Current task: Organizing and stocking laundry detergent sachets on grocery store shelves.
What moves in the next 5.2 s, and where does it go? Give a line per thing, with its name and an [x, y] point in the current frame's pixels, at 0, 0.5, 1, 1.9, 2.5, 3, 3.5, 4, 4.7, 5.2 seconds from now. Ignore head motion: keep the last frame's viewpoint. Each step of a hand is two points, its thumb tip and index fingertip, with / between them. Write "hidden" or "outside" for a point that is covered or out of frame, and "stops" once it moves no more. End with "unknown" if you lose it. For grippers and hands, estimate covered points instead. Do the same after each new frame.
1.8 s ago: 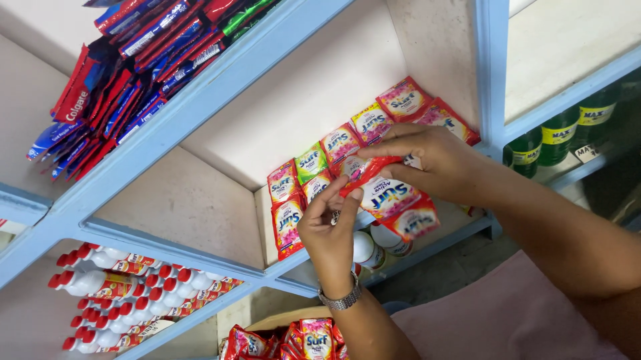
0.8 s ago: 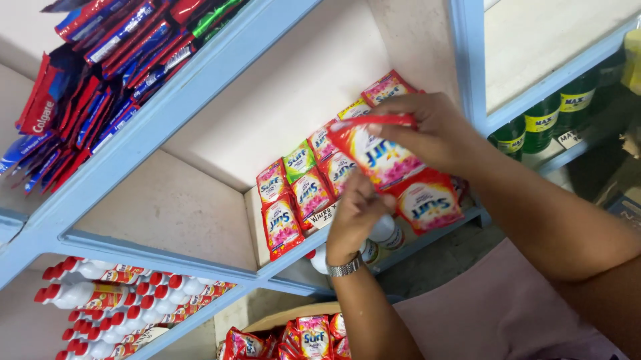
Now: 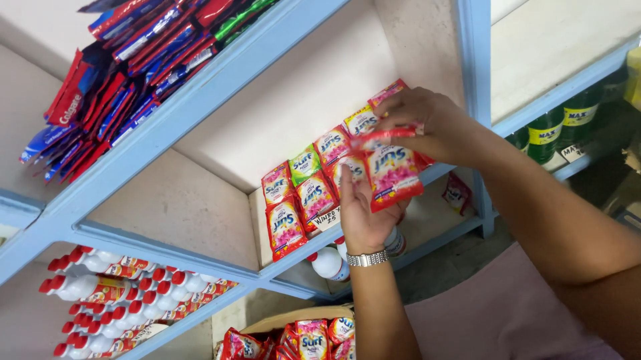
red Surf detergent sachet strip: [391, 168] [347, 180] [345, 173] [293, 199] [271, 176] [277, 167] [278, 161] [274, 163] [276, 161] [256, 191]
left hand: [346, 168]/[382, 151] [326, 170]/[325, 160] [347, 173]/[336, 159] [273, 193]/[283, 187] [258, 172]/[261, 167] [259, 161]/[252, 152] [277, 162]/[269, 153] [266, 173]/[261, 176] [271, 172]/[266, 169] [285, 273]/[277, 258]
right hand: [389, 143]/[376, 128] [385, 219]/[354, 187] [356, 172]/[350, 146] [311, 208]/[298, 194] [280, 204]/[284, 179] [285, 190]/[288, 177] [300, 171]/[294, 157] [280, 168]/[278, 162] [295, 176]/[283, 168] [320, 274]/[306, 274]

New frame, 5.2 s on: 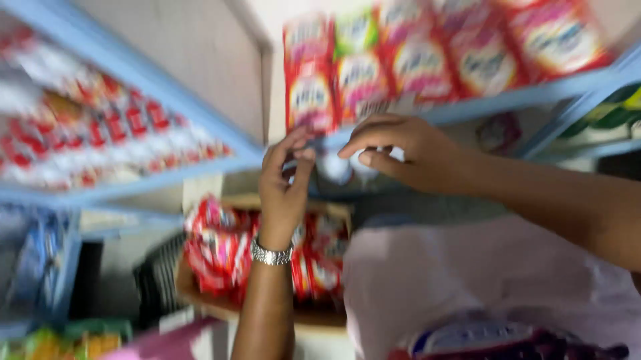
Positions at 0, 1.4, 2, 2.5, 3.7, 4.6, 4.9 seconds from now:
red Surf detergent sachet strip: hidden [294, 208] [325, 220] [328, 192] [346, 191] [335, 192] [334, 198]
left hand: [307, 148]/[301, 128] [290, 217]/[284, 217] [307, 202]/[306, 196] [280, 176]/[301, 154] [337, 190]/[332, 181] [325, 197]/[334, 191] [320, 200]/[331, 193]
right hand: [362, 161]/[343, 156] [338, 216]/[324, 203] [354, 190]/[326, 168] [371, 177]/[360, 151] [372, 174]/[365, 165] [351, 184]/[344, 189] [351, 191]/[340, 174]

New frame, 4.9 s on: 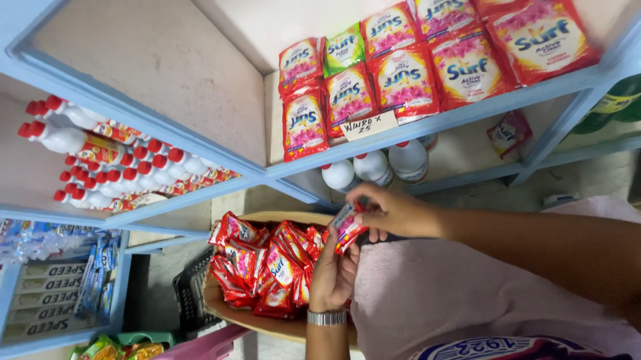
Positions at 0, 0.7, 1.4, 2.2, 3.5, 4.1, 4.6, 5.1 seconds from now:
red Surf detergent sachet strip: [349, 226] [300, 162] [307, 129] [307, 120] stops
red Surf detergent sachet strip: hidden hidden hidden hidden [344, 257] [312, 249] [322, 214] [374, 185]
left hand: [331, 231]/[343, 222] [284, 174]/[287, 161] [292, 132]/[280, 117] [300, 140]/[283, 115] [339, 257]/[344, 261] [291, 247]/[283, 238] [313, 233]/[287, 206] [363, 193]/[349, 171]
right hand: [358, 221]/[349, 205] [343, 203]/[321, 166] [332, 193]/[321, 148] [341, 203]/[321, 161] [348, 241]/[344, 234] [346, 246]/[337, 230] [351, 208]/[346, 197] [398, 179]/[397, 167]

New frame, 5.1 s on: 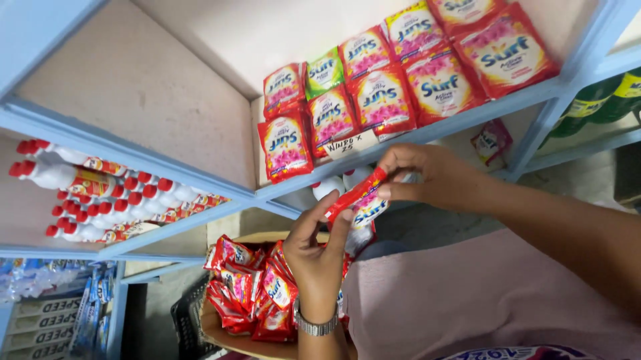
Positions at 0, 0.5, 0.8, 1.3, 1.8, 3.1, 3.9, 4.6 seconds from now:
red Surf detergent sachet strip: [361, 203] [393, 190] [394, 193] [388, 201] [387, 201] [371, 211] [364, 222] [379, 210]
left hand: [349, 212]/[334, 192] [371, 200]/[356, 176] [368, 200]/[354, 185] [363, 199]/[360, 198] [367, 202]/[359, 198] [348, 218]/[341, 199] [349, 207]/[363, 194] [355, 208]/[383, 190]
right hand: [383, 196]/[382, 184] [404, 184]/[387, 168] [402, 188]/[389, 175] [396, 200]/[390, 175] [390, 207]/[380, 193] [393, 219]/[387, 206] [383, 225]/[367, 190] [387, 214]/[368, 187]

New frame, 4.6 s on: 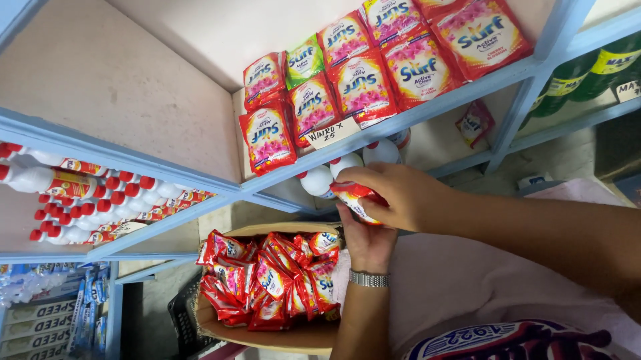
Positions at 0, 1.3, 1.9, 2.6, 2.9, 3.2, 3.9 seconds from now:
red Surf detergent sachet strip: [359, 202] [284, 48] [303, 44] [301, 37] [300, 68] [300, 68] hidden
left hand: [338, 201]/[364, 181] [260, 41]/[266, 41] [280, 21]/[263, 11] [304, 38]/[290, 18] [313, 108]/[292, 72] [364, 251]/[349, 219] [399, 306]/[339, 256]
right hand: [363, 207]/[343, 181] [315, 64]/[315, 55] [319, 52]/[321, 46] [325, 54]/[318, 42] [366, 129]/[353, 112] [403, 243]/[385, 229] [430, 320]/[397, 305]

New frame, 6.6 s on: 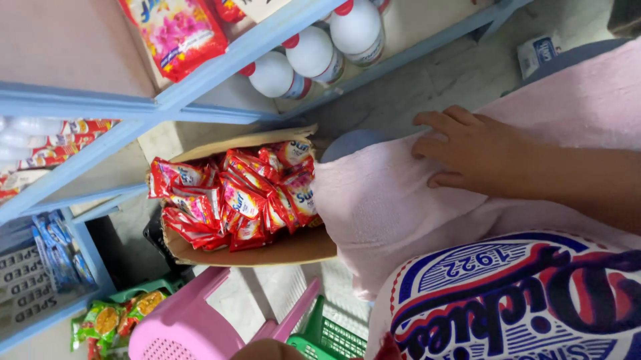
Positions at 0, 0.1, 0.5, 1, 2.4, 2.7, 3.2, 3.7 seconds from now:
red Surf detergent sachet strip: [302, 198] [302, 198] [302, 198] [295, 209] [357, 33] [403, 4] [393, 9] [405, 44]
right hand: [432, 187]/[413, 154] [431, 187]/[412, 153] [429, 188]/[417, 158] [438, 179]/[416, 149] outside outside outside outside

